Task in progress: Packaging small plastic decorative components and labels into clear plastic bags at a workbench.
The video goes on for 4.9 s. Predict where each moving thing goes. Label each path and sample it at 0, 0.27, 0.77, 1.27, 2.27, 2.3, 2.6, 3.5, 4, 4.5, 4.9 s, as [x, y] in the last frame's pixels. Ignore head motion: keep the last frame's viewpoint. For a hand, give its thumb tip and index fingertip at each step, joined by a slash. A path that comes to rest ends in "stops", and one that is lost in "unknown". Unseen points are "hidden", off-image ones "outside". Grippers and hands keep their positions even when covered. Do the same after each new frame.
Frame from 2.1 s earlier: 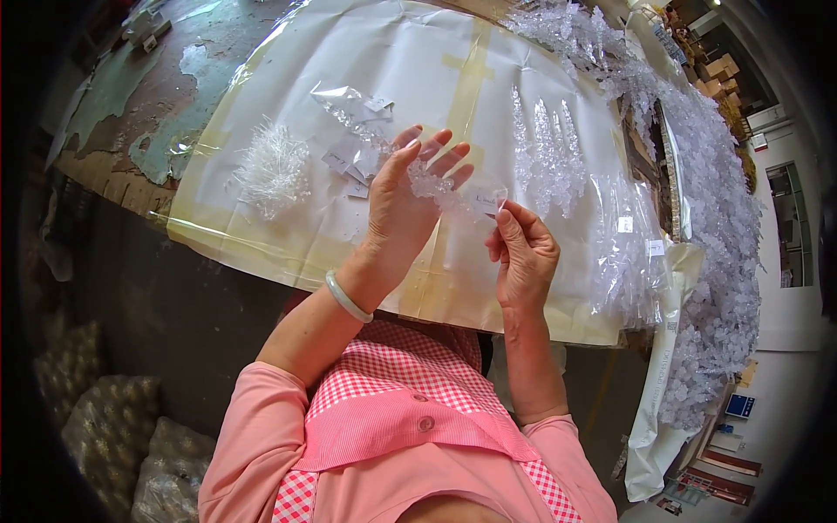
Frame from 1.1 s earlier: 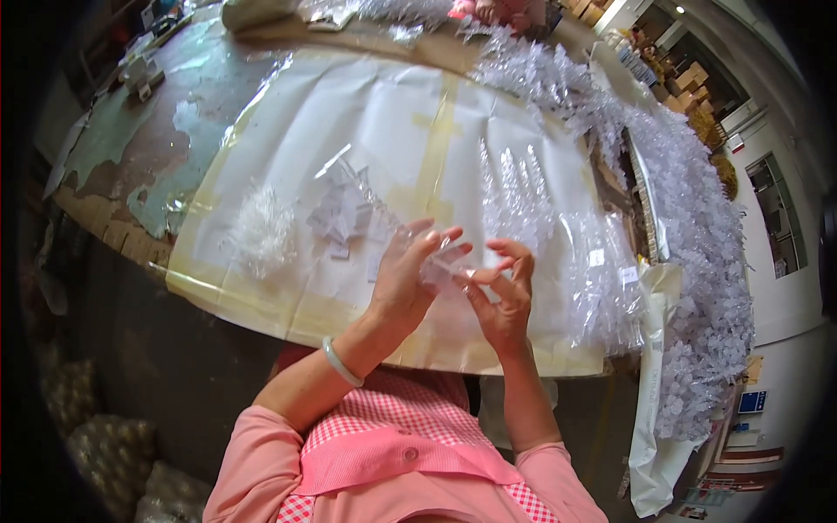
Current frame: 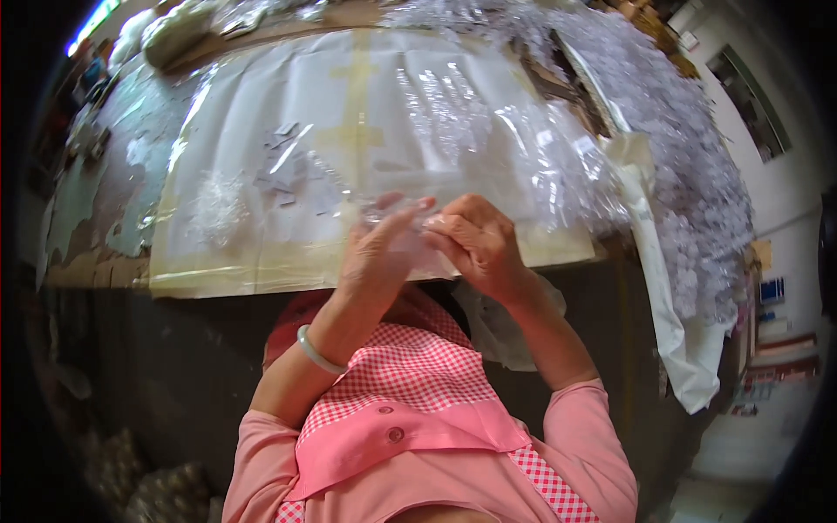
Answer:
clear plastic bag with icicle ornament: [360, 209] [366, 205] [333, 194] [279, 166] [272, 194] [273, 192] [273, 197] [301, 168] [270, 157] [306, 151] [289, 157]
left hand: [410, 213]/[404, 194] [402, 197]/[398, 184] [378, 190]/[374, 180] [317, 156]/[310, 151] [309, 187]/[299, 177] [307, 186]/[297, 176] [308, 183]/[300, 173] [329, 159]/[329, 149] [288, 151]/[289, 146] [327, 133]/[330, 136] [304, 140]/[308, 141]
right hand: [444, 233]/[443, 224] [475, 236]/[480, 222] [443, 209]/[442, 200] [445, 307]/[441, 298] [457, 254]/[454, 241] [467, 252]/[464, 240] [485, 250]/[484, 238] [473, 307]/[464, 295] [456, 329]/[452, 322] [464, 226]/[463, 215] [368, 171]/[371, 163]

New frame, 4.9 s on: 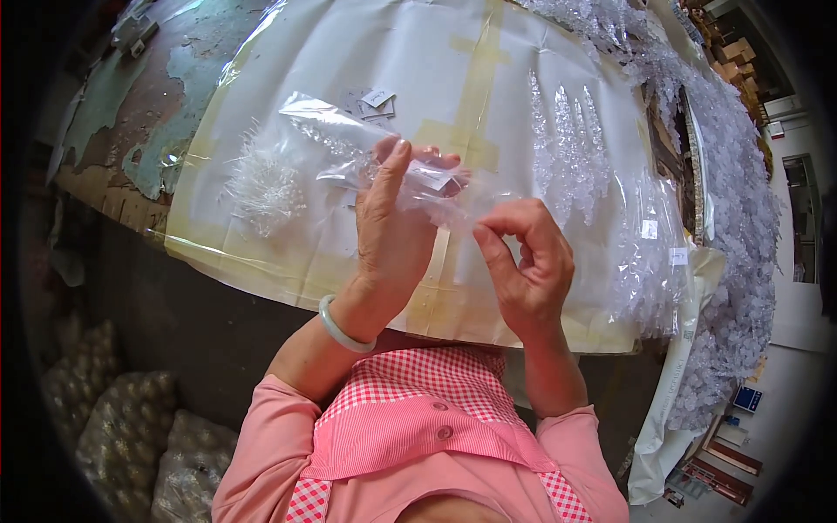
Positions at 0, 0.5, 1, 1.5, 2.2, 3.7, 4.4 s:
clear plastic bag with icicle ornament: [386, 163] [403, 159] [577, 79] [608, 114] [648, 193] [651, 244] [642, 242]
left hand: [412, 145]/[414, 141] [419, 134]/[438, 138] [488, 118]/[565, 132] [545, 183]/[527, 53] [560, 228]/[568, 135] [457, 264]/[463, 212] [405, 265]/[409, 251]
right hand: [486, 228]/[495, 223] [506, 233]/[521, 219] [644, 111]/[644, 102] [687, 111]/[686, 104] [665, 150]/[656, 149] [647, 272]/[655, 224] [448, 221]/[444, 198]

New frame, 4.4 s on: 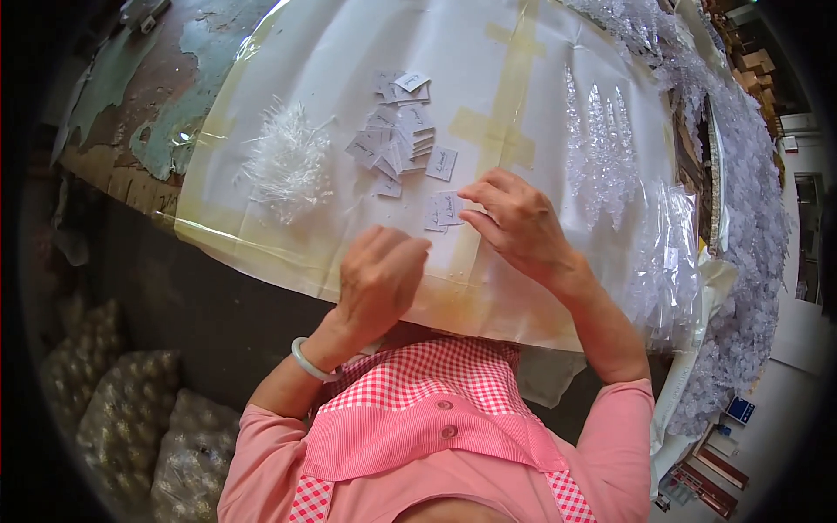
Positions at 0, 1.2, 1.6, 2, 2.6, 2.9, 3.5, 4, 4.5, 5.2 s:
small white paper tag: [449, 208] [260, 179] [300, 182] [306, 174] [445, 258] [487, 280] [478, 245] [485, 261] [482, 253] [489, 249]
thin white tag fastener: hidden hidden hidden [385, 208] [469, 259] [487, 260] [510, 254] [485, 257] stops
left hand: [433, 260]/[440, 247] [278, 173]/[281, 171] [316, 180]/[318, 172] [322, 175]/[323, 167] [447, 260]/[467, 268] [480, 278]/[492, 289] [477, 255]/[486, 265] [486, 268]/[496, 251] [482, 264]/[483, 251] [475, 265]/[485, 247]
right hand: [479, 216]/[476, 192] [358, 169]/[355, 150] [338, 154]/[328, 138] [405, 220]/[406, 208] [480, 256]/[473, 251] [502, 261]/[488, 251] [526, 261]/[530, 254] [504, 260]/[507, 258] [495, 259]/[502, 262] [493, 264]/[499, 255]

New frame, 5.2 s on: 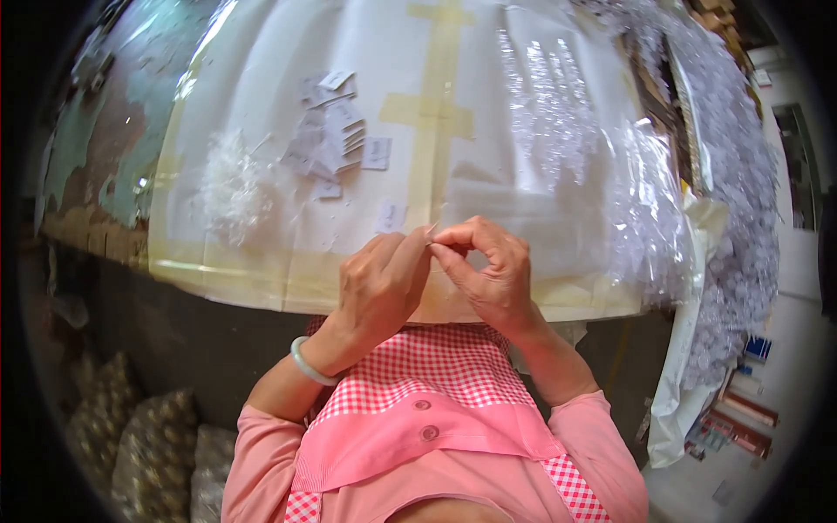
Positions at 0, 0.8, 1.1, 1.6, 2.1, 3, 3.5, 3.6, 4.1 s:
small white paper tag: [430, 233] [546, 245] [544, 252] [538, 255] [531, 257] [528, 263] [525, 255] [525, 254] [540, 272]
clear plastic icicle ornament: [515, 94] [515, 94] [515, 94] [515, 94] [515, 94] [526, 88] [489, 132] [492, 137] [538, 161]
left hand: [430, 251]/[434, 231] [519, 151]/[535, 147] [519, 145]/[534, 146] [521, 160]/[511, 161] [521, 157]/[507, 163] [516, 150]/[532, 144] [434, 193]/[448, 185] [420, 194]/[427, 186] [445, 244]/[447, 236]
right hand: [447, 247]/[451, 237] [559, 259]/[558, 256] [560, 264]/[559, 261] [553, 268]/[553, 265] [544, 271]/[546, 266] [533, 281]/[537, 274] [541, 269]/[541, 262] [541, 268]/[542, 261] [557, 284]/[559, 277]

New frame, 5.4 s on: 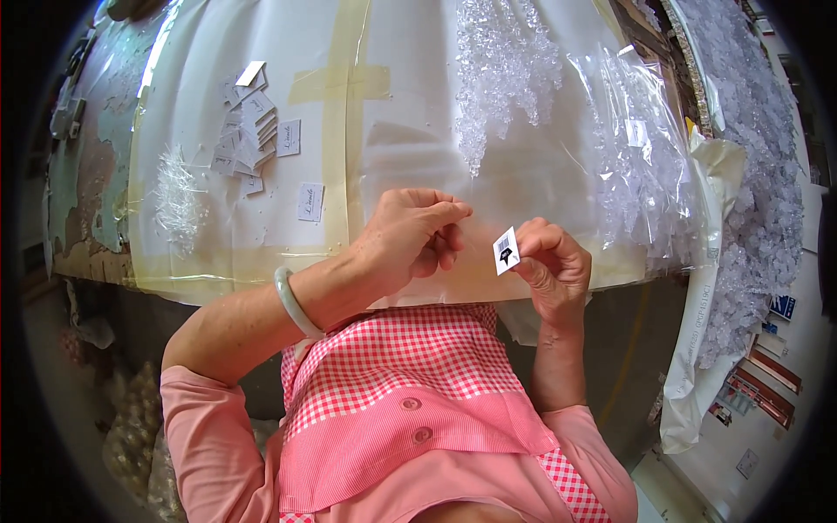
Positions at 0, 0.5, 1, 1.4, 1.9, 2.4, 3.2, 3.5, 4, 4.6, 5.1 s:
small white paper tag: [506, 251] [506, 248] [476, 216] [494, 230] [472, 216] [459, 216] [435, 219] [391, 216] hidden hidden hidden
clear plastic icicle ornament: [471, 105] [470, 106] [469, 108] [468, 106] [467, 107] [449, 107] [446, 105] [435, 98] [449, 93] [438, 109] [433, 116]
left hand: [472, 208]/[472, 221] [482, 205]/[477, 215] [463, 210]/[464, 217] [473, 205]/[470, 215] [472, 206]/[467, 215] [452, 222]/[451, 230] [441, 231]/[438, 229] [426, 210]/[430, 199] [446, 239]/[456, 233] [427, 182]/[438, 169] [420, 186]/[443, 179]
right hand: [519, 264]/[527, 254] [521, 260]/[529, 253] [498, 224]/[508, 221] [512, 235]/[521, 229] [499, 216]/[507, 214] [481, 223]/[486, 217] [456, 226]/[464, 220] [447, 210]/[456, 201] [472, 184]/[467, 172] [466, 169]/[462, 151] [461, 189]/[462, 177]

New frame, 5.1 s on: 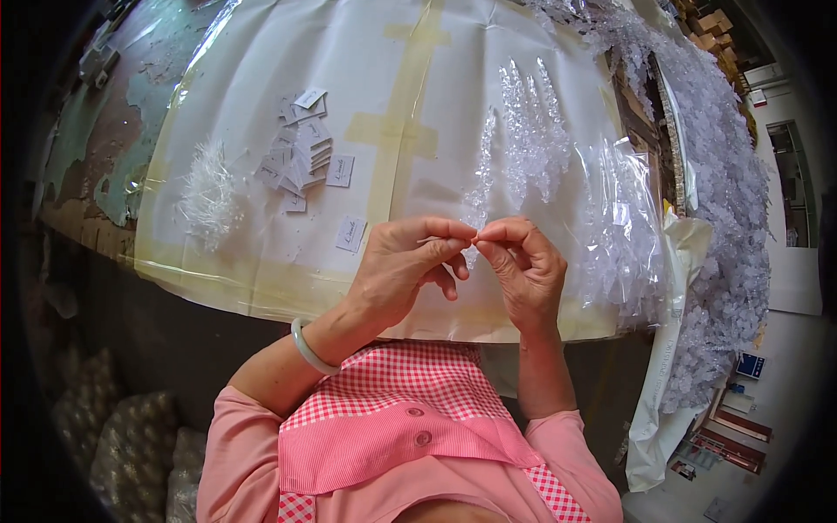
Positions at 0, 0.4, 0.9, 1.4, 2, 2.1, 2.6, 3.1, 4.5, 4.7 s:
clear plastic icicle ornament: [481, 183] [481, 183] [480, 185] [452, 132] [453, 156] stops
clear plastic bag: hidden hidden hidden hidden [458, 242] [455, 240] [456, 203] hidden [424, 129] [429, 121]
left hand: [461, 237]/[477, 234] [467, 244]/[463, 234] [473, 262]/[460, 251] [410, 146]/[407, 134] [412, 219]/[401, 225] [434, 237]/[418, 246] [401, 148]/[414, 143] [386, 73]/[415, 64] [417, 172]/[397, 174] [423, 171]/[397, 176]
right hand: [489, 244]/[492, 235] [482, 252]/[486, 243] [483, 266]/[491, 259] [487, 266]/[494, 251] [501, 250]/[509, 252] [506, 255]/[515, 255] [496, 276]/[509, 248] [465, 232]/[501, 160] [429, 175]/[445, 150] [436, 167]/[445, 135]

